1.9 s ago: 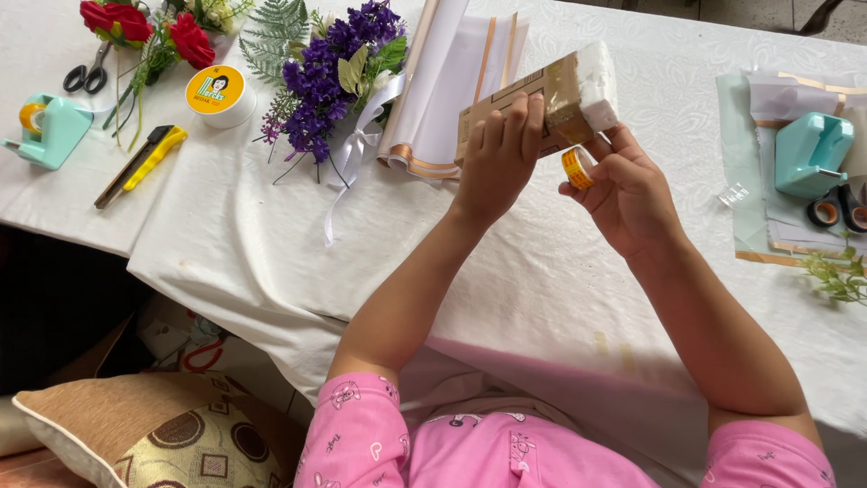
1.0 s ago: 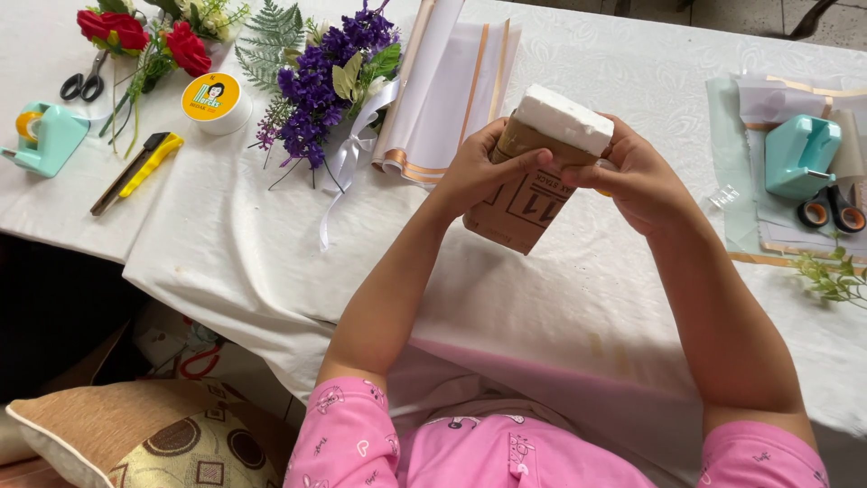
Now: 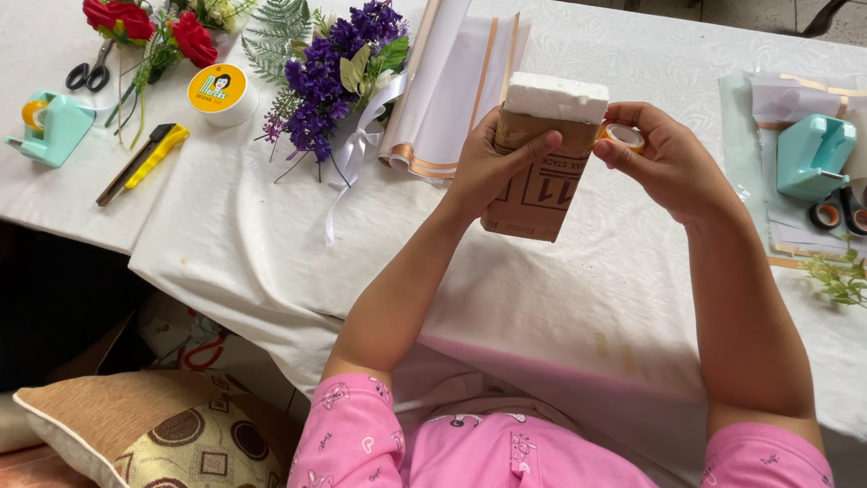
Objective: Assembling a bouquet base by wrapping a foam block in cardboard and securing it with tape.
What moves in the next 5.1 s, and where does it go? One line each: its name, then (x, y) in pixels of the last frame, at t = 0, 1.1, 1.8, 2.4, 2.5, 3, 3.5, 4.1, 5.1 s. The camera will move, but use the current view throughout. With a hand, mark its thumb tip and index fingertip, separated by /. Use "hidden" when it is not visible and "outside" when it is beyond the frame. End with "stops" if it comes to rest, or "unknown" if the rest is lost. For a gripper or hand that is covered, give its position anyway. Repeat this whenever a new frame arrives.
cardboard-wrapped foam block: (545, 156) (583, 118) (563, 154) (542, 145) (540, 141) (533, 123) (539, 115) (560, 135) (581, 120)
small yellow-core tape roll: (622, 137) (622, 143) (622, 139) (602, 127) (601, 128) (612, 147) (585, 151) (624, 140) (563, 174)
left hand: (555, 138)/(538, 123) (565, 169)/(551, 101) (562, 178)/(560, 104) (542, 154)/(552, 105) (540, 152)/(544, 98) (546, 140)/(501, 75) (558, 155)/(510, 84) (571, 162)/(544, 125) (560, 161)/(540, 119)
right hand: (601, 145)/(595, 116) (584, 167)/(638, 100) (605, 147)/(621, 131) (594, 143)/(596, 139) (597, 146)/(602, 142) (604, 166)/(608, 161) (583, 164)/(578, 159) (613, 150)/(633, 173) (548, 197)/(561, 185)

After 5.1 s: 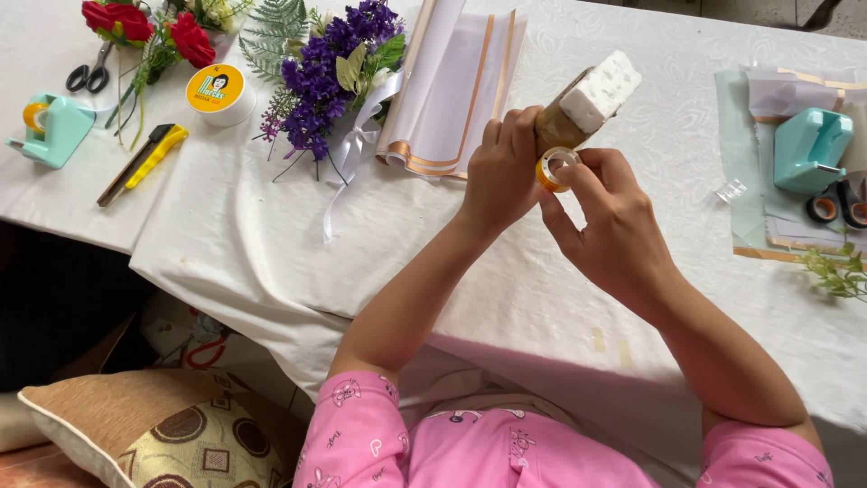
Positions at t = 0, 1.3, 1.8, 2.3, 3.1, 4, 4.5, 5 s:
cardboard-wrapped foam block: (576, 115) (536, 249) (546, 252) stops
small yellow-core tape roll: (557, 169) (563, 183) (564, 178) (561, 179) (568, 178) (568, 165) (579, 195) (586, 208)
black and orange scissors: (837, 201) (829, 201) (803, 223) (757, 260) (596, 197) (655, 188) stops
left hand: (556, 157)/(536, 115) (570, 213)/(547, 208) (573, 194)/(569, 165) (571, 198)/(575, 165) (576, 199)/(583, 165) (573, 165)/(576, 150) (590, 175)/(576, 191) (599, 191)/(581, 204)
right hand: (542, 193)/(555, 180) (811, 198)/(852, 202) unknown

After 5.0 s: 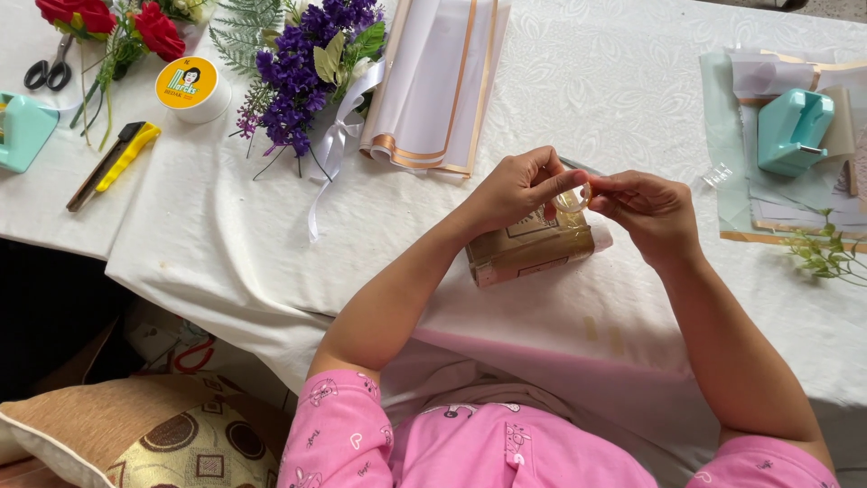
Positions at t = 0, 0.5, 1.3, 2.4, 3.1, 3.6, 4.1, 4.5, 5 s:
small yellow-core tape roll: (572, 194) (571, 207) (581, 181) (573, 212) (574, 214) (574, 214) (582, 199) (579, 181) (582, 189)
left hand: (585, 176)/(567, 190) (587, 189)/(569, 200) (577, 170)/(583, 180) (577, 190)/(591, 196) (578, 192)/(591, 199) (579, 193)/(592, 200) (578, 181)/(592, 181) (575, 171)/(585, 166) (578, 178)/(592, 170)
right hand: (590, 204)/(591, 180) (593, 209)/(594, 196) (588, 199)/(602, 177) (589, 221)/(581, 213) (595, 218)/(585, 216) (597, 220)/(586, 219) (601, 210)/(595, 188) (595, 195)/(598, 184) (607, 189)/(605, 189)

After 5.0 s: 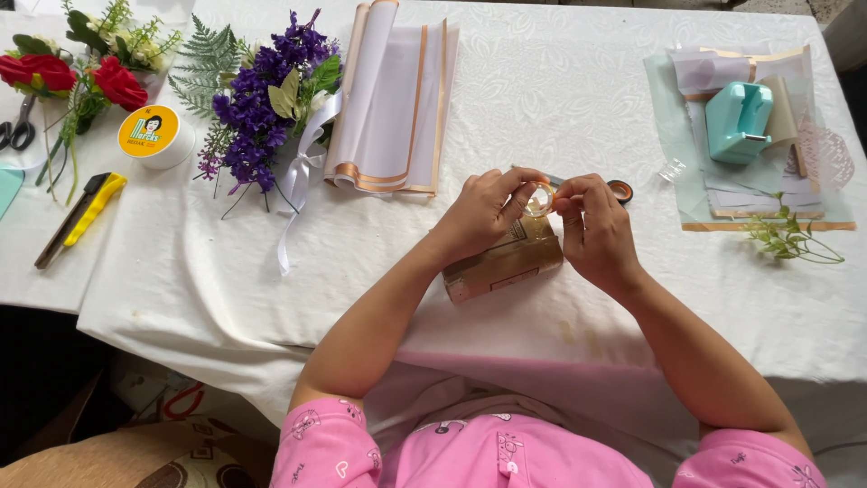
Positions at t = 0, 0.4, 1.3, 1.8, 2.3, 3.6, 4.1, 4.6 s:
small yellow-core tape roll: (538, 199) (527, 223) (528, 222) (513, 223) (512, 196) (524, 196) (522, 207) (530, 207)
clear plastic tape spool: (671, 171) (671, 171) (671, 171) (671, 171) hidden (538, 198) (532, 208) hidden
left hand: (532, 189)/(545, 180) (531, 207)/(541, 206) (553, 231)/(544, 219) (539, 229)/(542, 225) (527, 183)/(536, 162) (533, 174)/(535, 165) (535, 178)/(537, 170) (541, 183)/(546, 176)
right hand: (561, 197)/(560, 197) (559, 198)/(556, 201) (565, 211)/(561, 212) (569, 214)/(565, 213) (656, 193)/(660, 164) (539, 212)/(551, 190) (531, 219)/(543, 198) (542, 217)/(553, 186)

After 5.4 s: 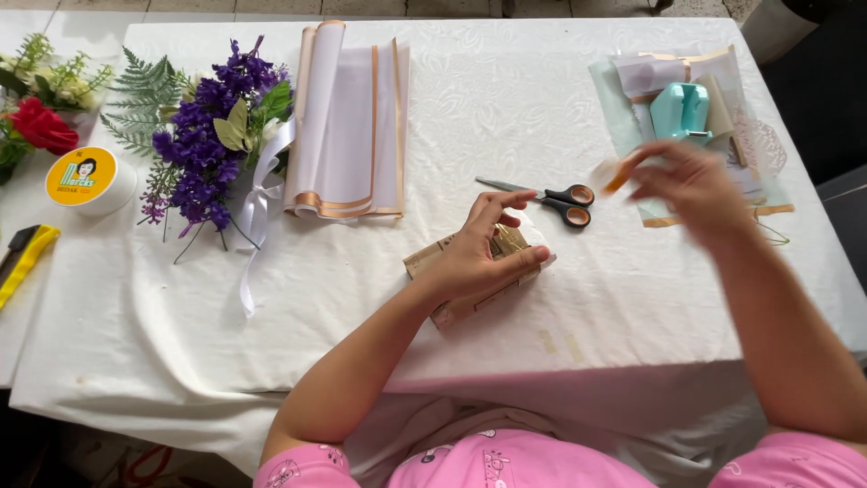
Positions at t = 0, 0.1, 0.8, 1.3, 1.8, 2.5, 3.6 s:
small yellow-core tape roll: (611, 176) (677, 120) (694, 101) (690, 110) (690, 111) (689, 112) (694, 122)
left hand: (543, 256)/(536, 196) (538, 251)/(537, 205) (535, 252)/(539, 219) (536, 256)/(541, 225) (537, 258)/(541, 229) stops
right hand: (633, 172)/(631, 163) (688, 124)/(695, 118) (712, 97)/(708, 98) (696, 110)/(699, 110) (701, 107)/(703, 109) (695, 115)/(698, 104) (722, 140)/(711, 147)

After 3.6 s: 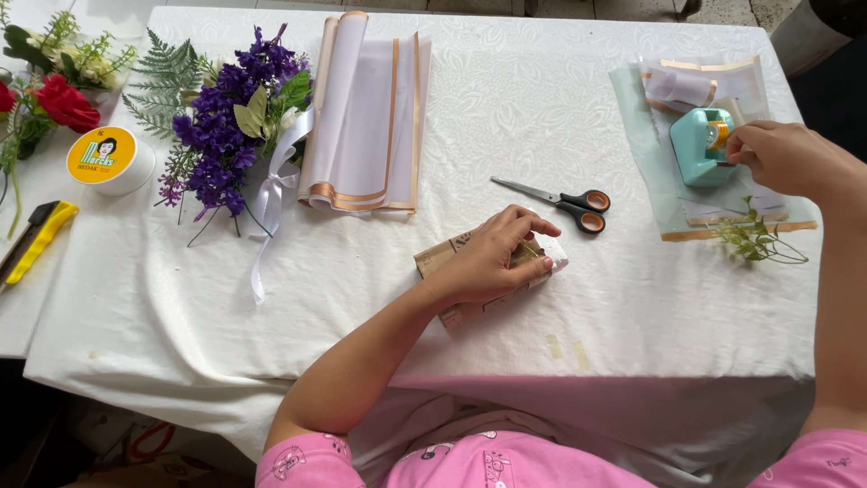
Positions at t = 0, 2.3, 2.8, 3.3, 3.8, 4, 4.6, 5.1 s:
cardboard-wrapped foam block: (490, 268) (493, 263) (493, 263) (493, 263) (493, 263) (493, 263) (521, 183) (515, 163)
yellow tape roll: hidden hidden hidden (43, 249) (131, 215) (126, 221) stops
right hand: (747, 153)/(734, 160) (675, 302)/(669, 300) (683, 308)/(680, 308) (663, 310)/(659, 307) (654, 302)/(652, 298) (593, 284)/(601, 253) (578, 176)/(567, 146) (532, 192)/(525, 166)

